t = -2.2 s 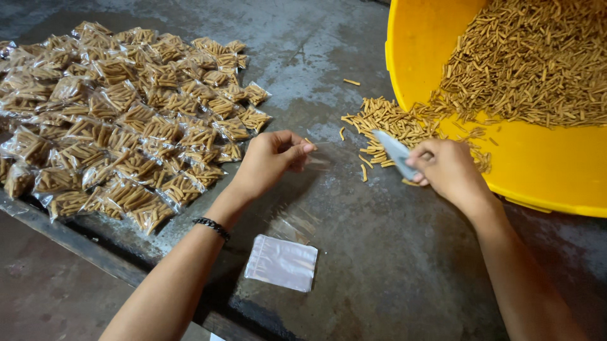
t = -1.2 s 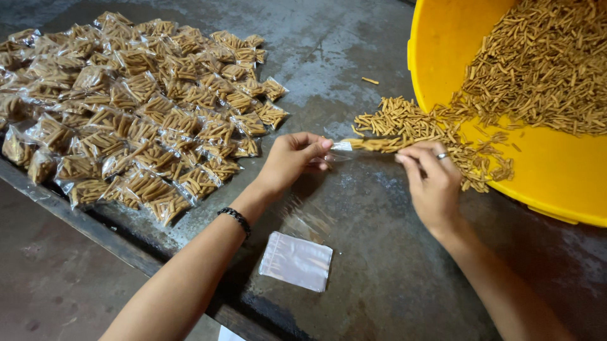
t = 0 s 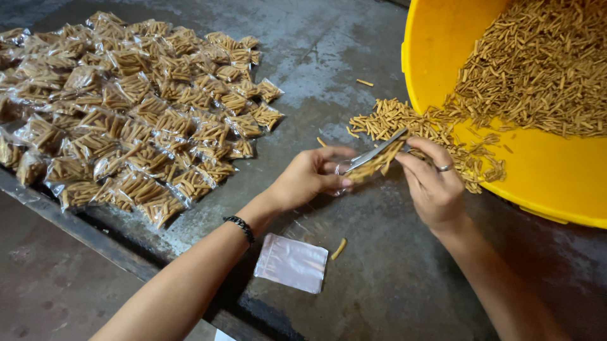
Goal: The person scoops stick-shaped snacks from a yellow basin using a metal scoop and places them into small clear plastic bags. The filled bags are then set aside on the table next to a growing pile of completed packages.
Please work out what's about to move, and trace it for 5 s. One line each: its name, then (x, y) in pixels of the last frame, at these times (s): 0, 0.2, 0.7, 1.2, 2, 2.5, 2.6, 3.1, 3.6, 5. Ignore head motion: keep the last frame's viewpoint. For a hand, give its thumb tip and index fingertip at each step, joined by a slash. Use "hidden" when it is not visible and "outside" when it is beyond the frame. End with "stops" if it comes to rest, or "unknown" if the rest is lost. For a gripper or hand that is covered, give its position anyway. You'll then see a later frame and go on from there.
metal scoop: (377, 154) (384, 147) (393, 191) (379, 224) (415, 160) (405, 146) stops
small clear plastic snack bag: (341, 177) (351, 178) (343, 167) (338, 164) (345, 175) (352, 189) (353, 192) (356, 202) (362, 203) (359, 212)
left hand: (352, 184)/(357, 156) (355, 198)/(359, 179) (350, 173)/(351, 171) (346, 169)/(346, 166) (350, 179)/(357, 182) (359, 197)/(358, 193) (358, 199)/(360, 191) (361, 206)/(366, 178) (366, 211)/(374, 180) (371, 226)/(375, 215)
right hand: (402, 155)/(397, 155) (410, 147)/(403, 149) (416, 200)/(419, 200) (394, 231)/(406, 224) (425, 158)/(436, 163) (396, 157)/(387, 149) (387, 165)/(379, 161) (373, 178)/(368, 173) (379, 181)/(374, 173) (363, 206)/(359, 176)

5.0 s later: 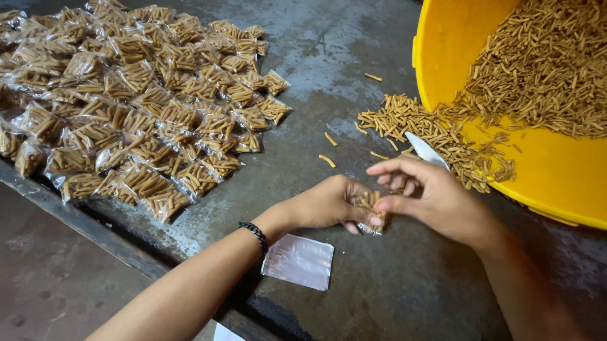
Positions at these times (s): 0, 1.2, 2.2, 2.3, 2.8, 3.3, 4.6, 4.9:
small clear plastic snack bag: (369, 211) (383, 199) (372, 183) (372, 185) (363, 180) (371, 191) (370, 186) (379, 193)
left hand: (381, 226)/(385, 215) (383, 202)/(385, 188) (378, 200)/(373, 192) (379, 206)/(369, 191) (376, 194)/(381, 188) (380, 210)/(384, 203) (382, 197)/(393, 187) (382, 190)/(390, 183)
right hand: (375, 206)/(370, 175) (386, 181)/(384, 178) (384, 169)/(381, 172) (376, 175)/(375, 167) (410, 171)/(401, 170) (380, 184)/(377, 177) (377, 188)/(383, 176) (380, 176)/(381, 176)

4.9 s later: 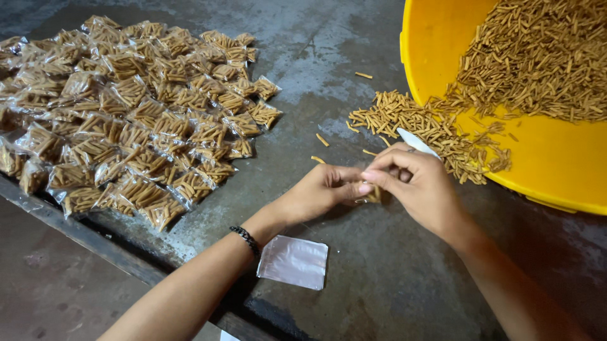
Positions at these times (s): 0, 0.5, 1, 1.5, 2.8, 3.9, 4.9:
metal scoop: (417, 144) (417, 144) (417, 144) (417, 144) (390, 194) (393, 159) (403, 186)
small clear plastic snack bag: (368, 191) (366, 153) (366, 162) (269, 110) (277, 155) stops
small clear plastic snack bag: hidden (304, 224) (304, 224) (304, 224) (332, 171) (348, 180) (387, 216)
left hand: (371, 188)/(380, 180) (361, 170)/(354, 165) (346, 154)/(364, 132) (260, 102)/(253, 103) (336, 164)/(334, 170) (345, 178)/(342, 176) (368, 227)/(383, 209)
right hand: (368, 175)/(369, 174) (371, 167)/(381, 167) (377, 160)/(383, 171) (358, 168)/(356, 181) (421, 203)/(413, 199) (412, 168)/(413, 165) (418, 186)/(410, 190)

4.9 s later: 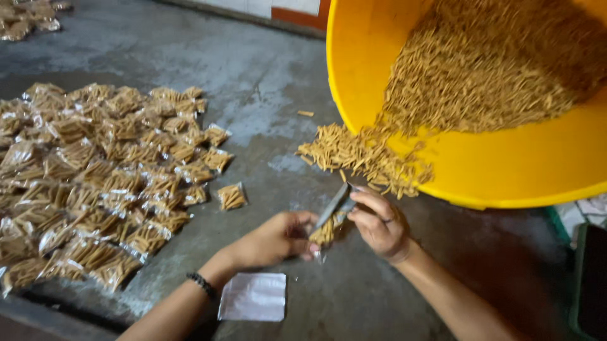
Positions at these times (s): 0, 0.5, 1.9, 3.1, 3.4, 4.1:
metal scoop: (332, 210) (348, 201) (327, 170) stops
small clear plastic snack bag: (321, 239) (325, 243) (315, 237) (322, 240) (319, 238) (337, 219)
left hand: (319, 251)/(331, 232) (331, 259)/(335, 243) (329, 253)/(330, 234) (332, 254)/(336, 240) (330, 247)/(332, 233) (301, 199)/(333, 199)
right hand: (353, 207)/(346, 211) (365, 202)/(360, 203) (322, 226)/(323, 232) (344, 223)/(331, 223) (331, 216)/(334, 226) (345, 214)/(352, 215)

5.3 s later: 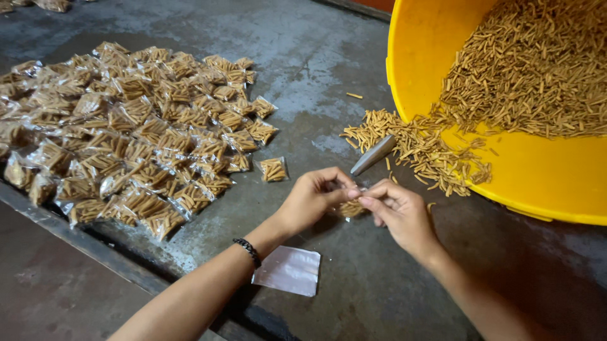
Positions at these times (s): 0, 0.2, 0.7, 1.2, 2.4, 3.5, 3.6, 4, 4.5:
small clear plastic snack bag: (352, 204) (348, 201) (346, 203) (346, 206) (350, 205) (358, 203) (355, 207) (356, 208) (362, 215)
left hand: (358, 198)/(357, 190) (349, 186)/(348, 186) (345, 190)/(344, 187) (348, 187)/(346, 190) (351, 191)/(355, 190) (365, 220)/(366, 188) (366, 214)/(369, 193) (363, 227)/(369, 208) (367, 206)/(366, 197)
right hand: (364, 199)/(362, 199) (368, 197)/(364, 193) (362, 203)/(363, 199) (392, 193)/(365, 197) (360, 209)/(367, 211) (372, 199)/(375, 201) (372, 199)/(372, 202) (363, 203)/(364, 206) (374, 198)/(370, 208)

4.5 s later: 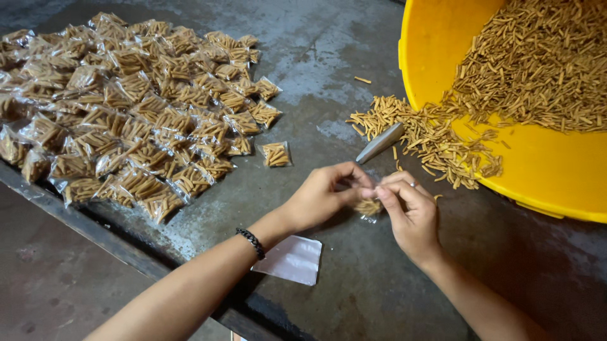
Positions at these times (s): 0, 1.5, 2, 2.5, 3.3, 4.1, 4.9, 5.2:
metal scoop: (380, 143) (380, 143) (380, 143) (380, 143) (380, 143) (380, 143) (390, 145) (379, 155)
small clear plastic snack bag: (368, 204) (377, 203) (368, 197) (372, 170) (364, 171) (260, 135) stops
left hand: (373, 195)/(372, 186) (375, 214)/(374, 193) (365, 188)/(368, 186) (365, 176)/(358, 176) (364, 174)/(365, 163) (304, 229)/(303, 204) (322, 236)/(321, 222) (313, 212)/(340, 218)
right hand: (382, 187)/(376, 197) (389, 183)/(379, 191) (379, 189)/(377, 191) (372, 189)/(383, 191) (386, 181)/(381, 197) (397, 171)/(392, 160) (410, 152)/(411, 139) (402, 175)/(403, 156)

